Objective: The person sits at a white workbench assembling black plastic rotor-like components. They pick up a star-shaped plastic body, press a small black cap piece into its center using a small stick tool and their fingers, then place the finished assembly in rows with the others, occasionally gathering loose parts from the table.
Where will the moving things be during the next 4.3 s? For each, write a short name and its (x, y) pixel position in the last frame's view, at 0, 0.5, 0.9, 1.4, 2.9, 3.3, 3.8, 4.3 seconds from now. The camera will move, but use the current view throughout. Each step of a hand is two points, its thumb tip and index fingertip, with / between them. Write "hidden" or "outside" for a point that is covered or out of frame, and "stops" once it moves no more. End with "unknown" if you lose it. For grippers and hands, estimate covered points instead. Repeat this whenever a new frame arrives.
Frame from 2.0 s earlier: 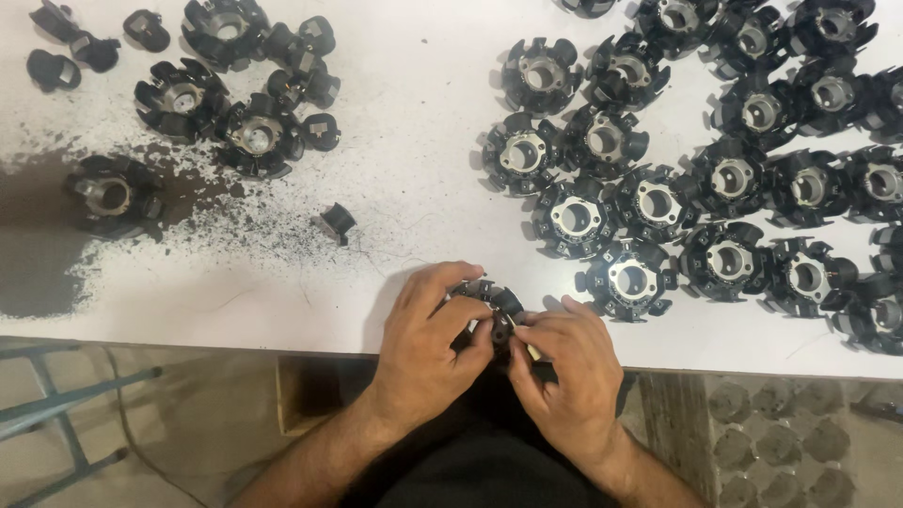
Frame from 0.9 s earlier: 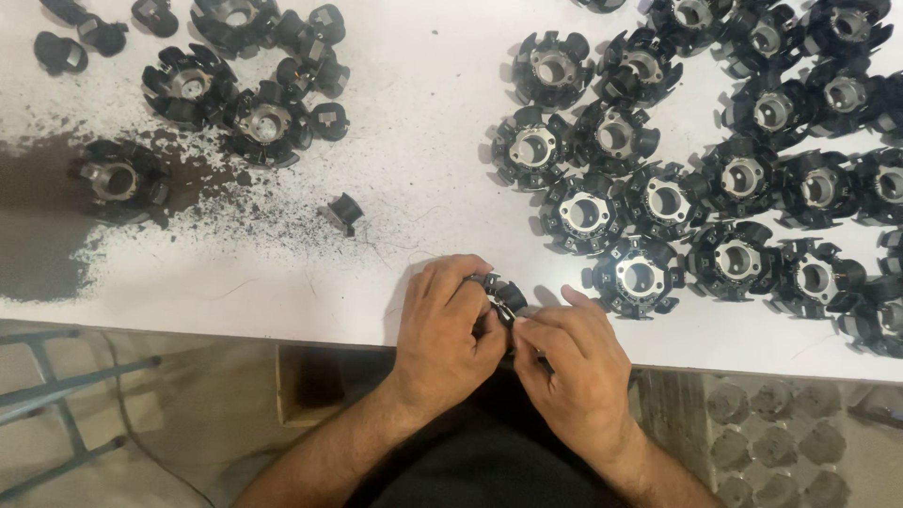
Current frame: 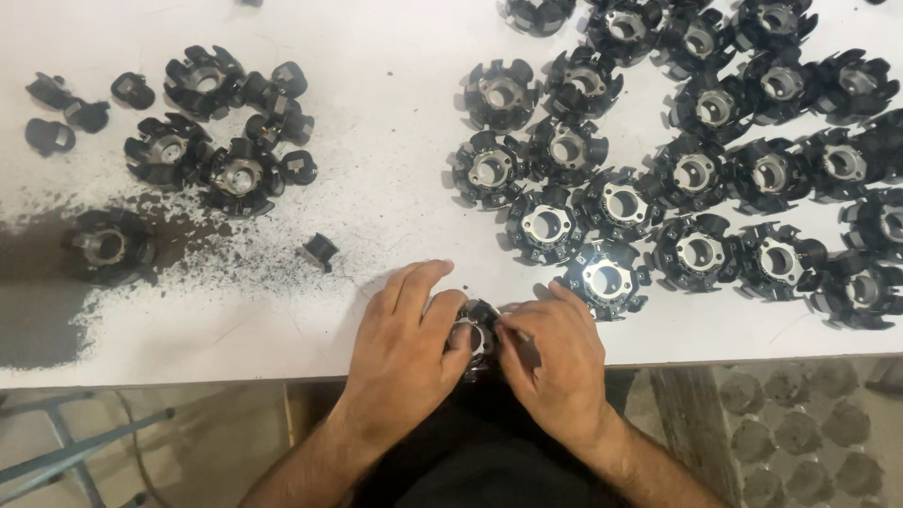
small blade tool with cream handle: (511, 327) (501, 323) (489, 337) (483, 333) (578, 266) (495, 344) (503, 356) (501, 354)
black star-shaped rotor: (470, 337) (469, 335) (470, 335) (469, 334) (552, 226) stops
black star-shaped rotor: (238, 178) (238, 178) (238, 178) (238, 178) (461, 326) stops
black star-shaped rotor: (605, 278) (605, 278) (605, 278) (605, 278) (632, 223) stops
left hand: (461, 334)/(457, 309) (459, 340)/(461, 327) (453, 329)/(452, 317) (450, 336)/(446, 326) (497, 380)/(469, 265) (466, 331)/(459, 311) (466, 338)/(465, 320) (471, 335)/(466, 325)
right hand: (502, 329)/(509, 319) (496, 325)/(501, 312) (488, 346)/(493, 334) (487, 348)/(492, 338) (579, 275)/(591, 262) (492, 351)/(502, 337) (494, 349)/(499, 339) (490, 349)/(495, 335)

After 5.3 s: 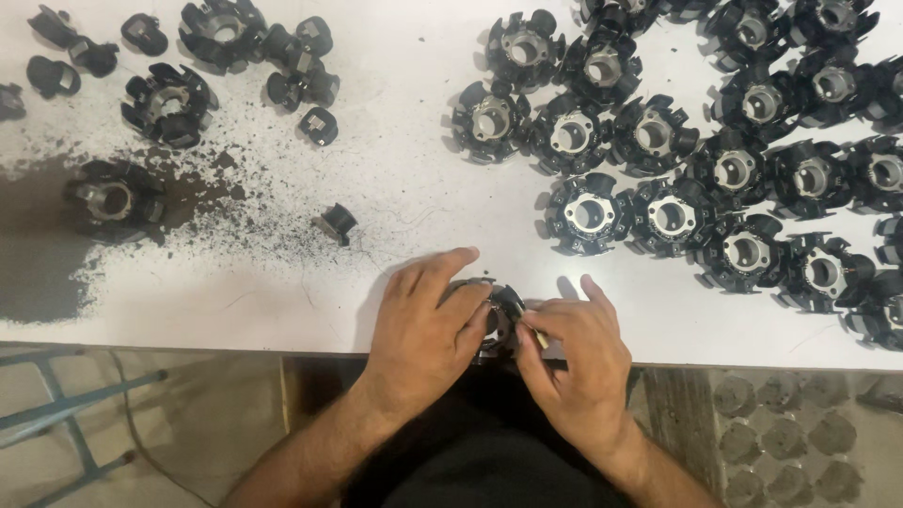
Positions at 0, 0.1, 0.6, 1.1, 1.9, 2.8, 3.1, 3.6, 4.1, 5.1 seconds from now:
small blade tool with cream handle: (536, 333) (533, 332) (516, 322) (507, 329) (666, 294) (671, 283) (671, 306) (552, 325) (562, 349) (548, 356)
black star-shaped rotor: (487, 320) (486, 320) (493, 325) (492, 328) (635, 293) (649, 288) (663, 288) stops
black star-shaped rotor: (113, 200) (113, 200) (113, 200) (113, 200) (110, 199) (501, 322) (511, 325) (506, 324) (521, 330) (515, 327)
left hand: (483, 313)/(482, 285) (477, 306)/(474, 287) (479, 313)/(481, 293) (466, 323)/(464, 310) (187, 207)/(53, 137) (526, 359)/(480, 275) (517, 355)/(516, 311) (488, 332)/(475, 325) (516, 352)/(516, 324) (513, 329)/(504, 326)
right hand: (522, 329)/(531, 317) (519, 324)/(527, 312) (510, 334)/(521, 324) (501, 344)/(512, 335) (654, 291)/(671, 295) (658, 280)/(676, 274) (654, 309)/(672, 303) (541, 324)/(553, 310) (544, 341)/(559, 326) (533, 349)/(544, 333)

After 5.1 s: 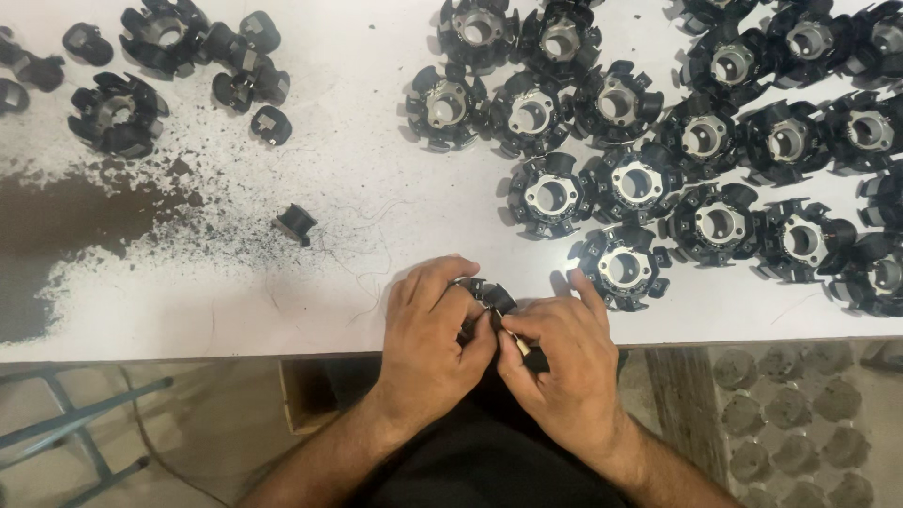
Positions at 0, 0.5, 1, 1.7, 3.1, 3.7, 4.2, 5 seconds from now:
small blade tool with cream handle: (519, 343) (524, 342) (534, 330) (523, 318) (492, 311) (573, 272) (609, 215) (558, 325)
black star-shaped rotor: (550, 196) (550, 196) (550, 196) (550, 196) (550, 196) (550, 196) (538, 156) (537, 139)
black star-shaped rotor: (622, 268) (622, 268) (622, 268) (622, 268) (622, 268) (622, 268) (667, 207) (695, 199)
black star-shaped rotor: (478, 316) (477, 313) (475, 317) (476, 318) (474, 321) (540, 278) (582, 227) (609, 197)
black star-shaped rotor: (119, 113) (119, 113) (119, 113) (119, 113) (119, 113) (127, 107) (451, 285) (469, 314)
black star-shaped rotor: (635, 183) (635, 183) (635, 183) (635, 183) (635, 183) (635, 183) (623, 140) (620, 114)
black star-shaped rotor: (531, 113) (531, 113) (531, 113) (531, 113) (531, 113) (531, 113) (495, 85) (483, 76)
black star-shaped rotor: (617, 103) (617, 103) (617, 103) (617, 103) (617, 103) (617, 103) (620, 59) (627, 26)
black star-shaped rotor: (444, 106) (444, 106) (444, 106) (444, 106) (444, 106) (444, 106) (411, 94) (399, 94)
black star-shaped rotor: (559, 41) (559, 41) (559, 41) (559, 41) (559, 41) (559, 41) (543, 23) (541, 20)
black star-shaped rotor: (477, 30) (477, 30) (477, 30) (477, 30) (477, 30) (477, 30) (457, 13) (448, 1)
left hand: (485, 318)/(474, 315) (474, 319)/(472, 312) (471, 310)/(471, 280) (462, 306)/(459, 290) (462, 333)/(464, 312) (194, 123)/(75, 29) (503, 318)/(429, 200) (499, 374)/(504, 267)
right hand: (506, 337)/(513, 320) (510, 332)/(514, 322) (519, 323)/(527, 311) (509, 317)/(518, 305) (499, 329)/(500, 320) (557, 269)/(568, 258) (596, 215)/(606, 203) (558, 334)/(573, 322)

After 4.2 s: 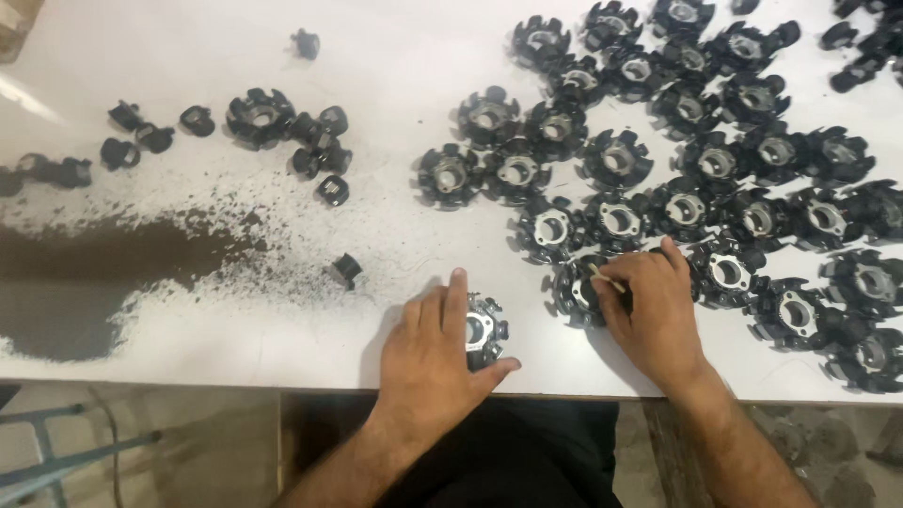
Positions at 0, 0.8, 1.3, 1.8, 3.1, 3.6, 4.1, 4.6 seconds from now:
small blade tool with cream handle: (610, 281) (566, 375) (536, 385) (528, 391) (524, 385) (537, 372) (526, 360) (520, 359)
black star-shaped rotor: (657, 275) (682, 272) stops
black star-shaped rotor: (587, 289) (609, 263) stops
black star-shaped rotor: (474, 332) (491, 357) (494, 363) (490, 360) stops
black star-shaped rotor: (619, 220) (616, 198) stops
black star-shaped rotor: (615, 159) (620, 135) stops
left hand: (518, 366)/(459, 259) (512, 419)/(521, 319) (493, 379)/(490, 352) (490, 372)/(488, 355) (483, 365)/(482, 358) (486, 357)/(483, 330) (482, 354)/(487, 334) (475, 362)/(482, 345)
right hand: (598, 281)/(607, 270) (566, 385)/(580, 373) (530, 391)/(539, 375) (514, 387)/(522, 373) (511, 376)/(518, 368) (525, 368)/(534, 355) (519, 366)/(526, 351) (515, 360)/(521, 345)

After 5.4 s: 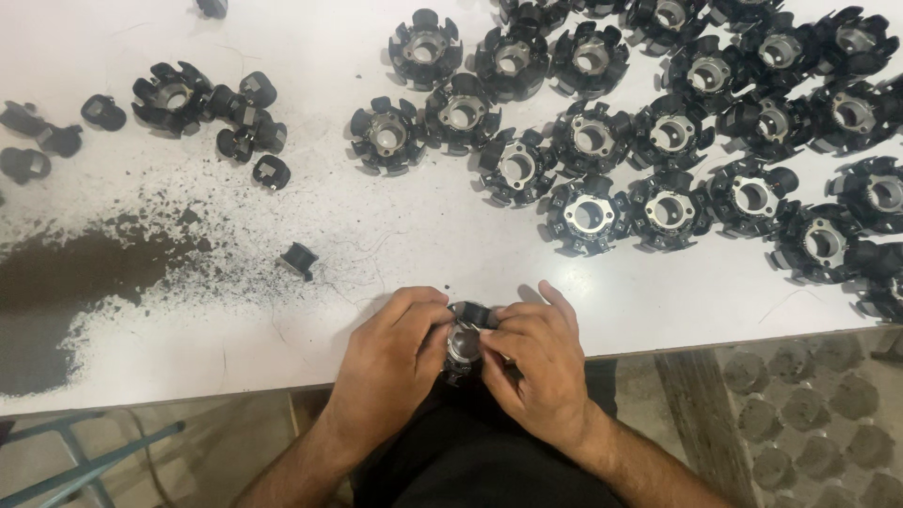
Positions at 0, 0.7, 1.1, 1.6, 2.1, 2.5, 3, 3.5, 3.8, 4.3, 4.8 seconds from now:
small blade tool with cream handle: (481, 333) (482, 337) (492, 331) (653, 260) (651, 269) (643, 266) (617, 319) (513, 322) (526, 340) (520, 346) (518, 343)
black star-shaped rotor: (464, 341) (463, 343) (472, 341) (640, 272) (632, 279) stops
black star-shaped rotor: (172, 96) (172, 96) (172, 96) (172, 96) (164, 116) (476, 334) (477, 325) (470, 325) (479, 324) stops
left hand: (447, 330)/(445, 318) (453, 339)/(450, 324) (464, 342)/(458, 327) (179, 136)/(92, 68) (199, 166)/(158, 78) (537, 369)/(461, 283) (527, 359)/(466, 277) (444, 342)/(429, 327) (480, 346)/(482, 322) (476, 329)/(471, 309) (484, 327)/(475, 316)
right hand: (483, 348)/(488, 339) (486, 350)/(487, 342) (496, 342)/(495, 337) (646, 269)/(660, 267) (642, 271)/(658, 265) (637, 270)/(653, 259) (616, 325)/(635, 318) (510, 333)/(515, 316) (516, 342)/(526, 327) (507, 343)/(513, 327) (506, 340)/(510, 325)

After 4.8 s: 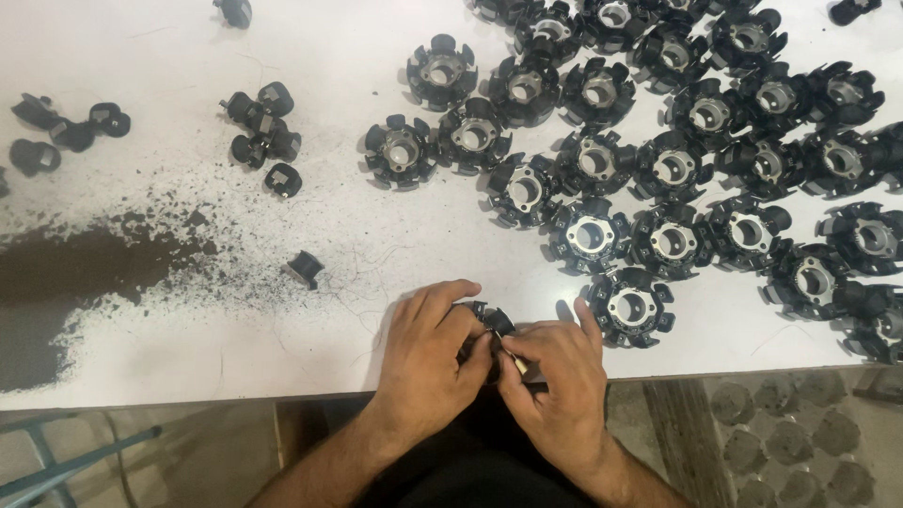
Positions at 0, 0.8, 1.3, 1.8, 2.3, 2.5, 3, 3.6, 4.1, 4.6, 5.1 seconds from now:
small blade tool with cream handle: (516, 361) (518, 357) (527, 342) (517, 336) (507, 334) (512, 338) (502, 355) (497, 341) (492, 340) (529, 324) (430, 225)
black star-shaped rotor: (629, 306) (629, 306) (629, 306) (629, 306) (629, 306) (629, 306) (629, 306) (629, 306) (629, 306) (629, 306) (614, 317)
black star-shaped rotor: (477, 340) (478, 337) (475, 340) (476, 344) (476, 344) (476, 346) (484, 345) (484, 345) (483, 346) (490, 344) (375, 279)
left hand: (483, 344)/(475, 332) (478, 339)/(473, 333) (475, 331)/(470, 314) (473, 323)/(470, 308) (458, 337)/(464, 322) (468, 345)/(476, 325) (469, 334)/(468, 322) (468, 339)/(467, 328) (461, 349)/(461, 331) (416, 319)/(376, 259) (393, 315)/(363, 215)
right hand: (504, 357)/(510, 343) (504, 355)/(503, 346) (513, 338)/(520, 329) (511, 340)/(516, 327) (508, 343)/(514, 328) (507, 340)/(513, 325) (498, 357)/(507, 350) (498, 358)/(505, 347) (492, 356)/(498, 347) (528, 340)/(535, 327) (569, 351)/(611, 324)

